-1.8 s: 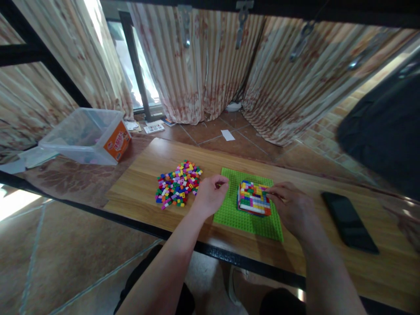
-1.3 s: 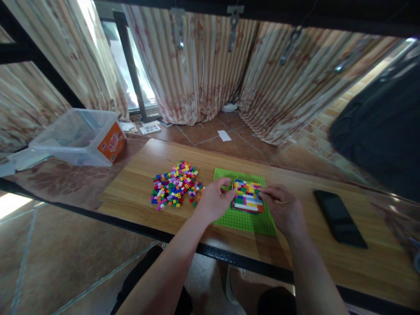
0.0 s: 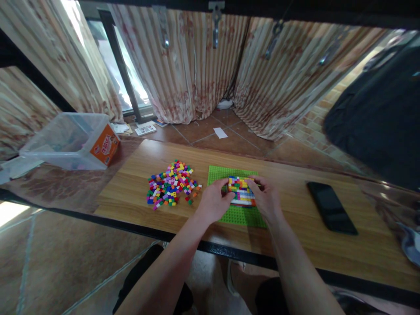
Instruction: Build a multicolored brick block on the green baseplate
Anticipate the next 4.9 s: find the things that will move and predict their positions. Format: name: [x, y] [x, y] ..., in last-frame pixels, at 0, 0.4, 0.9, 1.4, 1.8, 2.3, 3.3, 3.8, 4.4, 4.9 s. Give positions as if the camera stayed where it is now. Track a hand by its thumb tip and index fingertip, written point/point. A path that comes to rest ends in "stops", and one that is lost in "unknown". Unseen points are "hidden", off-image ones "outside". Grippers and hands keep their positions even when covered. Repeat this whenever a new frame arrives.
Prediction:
left hand: [232, 194]/[232, 183] [232, 193]/[232, 182] [231, 191]/[231, 181] [175, 191]/[182, 188] [181, 186]/[186, 188] [226, 184]/[233, 186] [232, 186]/[235, 172] [232, 181]/[230, 173] [233, 182]/[232, 176] [217, 176]/[220, 173]
right hand: [247, 179]/[246, 179] [257, 175]/[248, 179] [254, 179]/[249, 184] [255, 177]/[252, 182] [255, 177]/[252, 181] [254, 177]/[250, 179] stops

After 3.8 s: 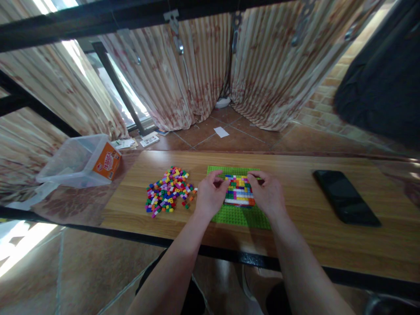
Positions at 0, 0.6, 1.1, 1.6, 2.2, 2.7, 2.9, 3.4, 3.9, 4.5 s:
small yellow brick: hidden hidden hidden hidden [220, 183] [227, 181] [227, 182] [229, 180] hidden hidden
left hand: [227, 181]/[225, 173] [229, 181]/[227, 175] [211, 177]/[214, 174] [182, 185]/[184, 185] [217, 185]/[221, 185] [227, 185]/[227, 184] [227, 187]/[227, 184] [228, 180]/[228, 183] [229, 180]/[228, 181] [213, 181]/[217, 180]

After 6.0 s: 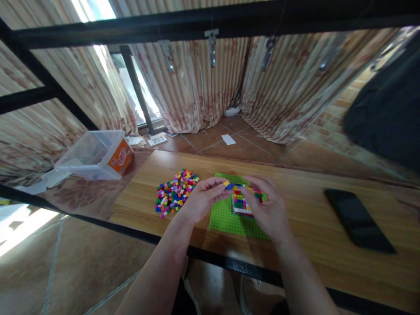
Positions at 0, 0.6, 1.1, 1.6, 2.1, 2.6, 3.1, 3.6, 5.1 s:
blue brick: [230, 186] [239, 190] [255, 189] [266, 188] [266, 187] [247, 194] stops
small yellow brick: [226, 184] [232, 188] [236, 191] [226, 189] hidden hidden hidden hidden [240, 194]
left hand: [228, 187]/[229, 184] [239, 187]/[237, 191] [238, 187]/[236, 195] [228, 184]/[227, 191] [232, 189]/[231, 194] [233, 192]/[233, 196] [234, 193]/[233, 196] [236, 195]/[236, 199] [239, 196]/[241, 196]
right hand: [245, 189]/[243, 180] [236, 193]/[234, 190] [253, 192]/[254, 184] [265, 190]/[263, 185] [269, 188]/[266, 183] [252, 194]/[248, 192] [250, 196]/[248, 194] stops

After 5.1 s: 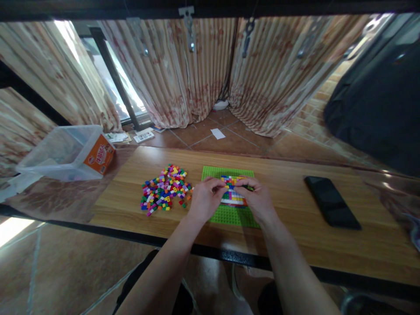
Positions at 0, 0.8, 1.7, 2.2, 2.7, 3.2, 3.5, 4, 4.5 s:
small orange brick: hidden hidden hidden hidden [188, 201] [186, 201] [195, 187] [219, 185] [221, 189]
left hand: [225, 188]/[227, 189] [224, 187]/[223, 186] [207, 181]/[211, 178] [178, 165]/[181, 166] [146, 167]/[149, 167] [161, 171]/[162, 172] [188, 180]/[190, 179] [212, 191]/[218, 188] [217, 195]/[227, 190]
right hand: [234, 187]/[235, 186] [230, 183]/[235, 178] [259, 173]/[257, 174] [232, 180]/[230, 178] [192, 200]/[187, 201] [186, 199]/[185, 202] [196, 190]/[193, 187] [222, 185]/[220, 185] [225, 184]/[222, 186]

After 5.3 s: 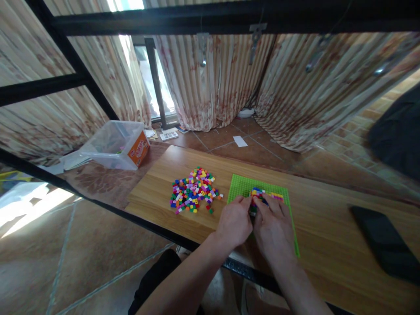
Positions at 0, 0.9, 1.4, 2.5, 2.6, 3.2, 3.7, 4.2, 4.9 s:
small green brick: [211, 211] [210, 209] [251, 203] hidden hidden hidden hidden hidden hidden
small red brick: [208, 207] [208, 207] [208, 207] [208, 207] [208, 207] [208, 207] [208, 207] [208, 204] [286, 201]
left hand: [248, 211]/[257, 202] [212, 178]/[215, 173] [223, 182]/[227, 178] [250, 201]/[259, 197] [250, 201]/[259, 199] [229, 180]/[234, 176] [196, 172]/[198, 168] [199, 172]/[199, 169] [222, 180]/[221, 176]
right hand: [260, 210]/[251, 199] [213, 210]/[209, 210] [253, 206]/[250, 203] [273, 202]/[277, 200] [273, 203]/[277, 201] [301, 193]/[303, 197] [214, 211]/[211, 211] [210, 207]/[205, 207] [290, 203]/[286, 202]

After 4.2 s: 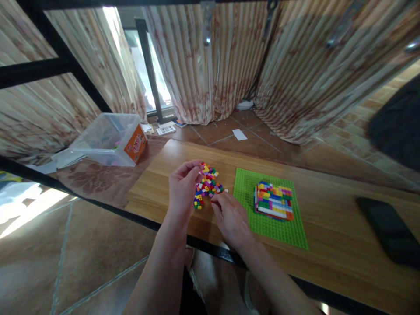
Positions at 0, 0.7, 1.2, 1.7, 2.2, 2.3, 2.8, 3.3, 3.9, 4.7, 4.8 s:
small red brick: [213, 200] [294, 195] [281, 194] hidden hidden hidden hidden hidden hidden hidden hidden
small orange brick: hidden hidden [225, 192] hidden hidden hidden hidden [225, 193] [260, 188] [300, 198] [291, 199]
left hand: [203, 167]/[202, 164] [227, 175]/[226, 171] [228, 179]/[229, 175] [228, 181]/[232, 179] [227, 182]/[231, 178] [224, 181]/[228, 178] [222, 192]/[225, 192] [224, 190]/[224, 193] [259, 189]/[259, 189] [253, 191]/[255, 188] [255, 193]/[257, 190]
right hand: [215, 203]/[209, 204] [299, 197]/[293, 196] [287, 198]/[280, 194] [298, 190]/[294, 191] [285, 189]/[282, 188] [284, 190]/[281, 188] [300, 190]/[293, 187] [305, 189]/[298, 187] [260, 198]/[256, 190] [301, 199]/[295, 199] [294, 201]/[288, 201]

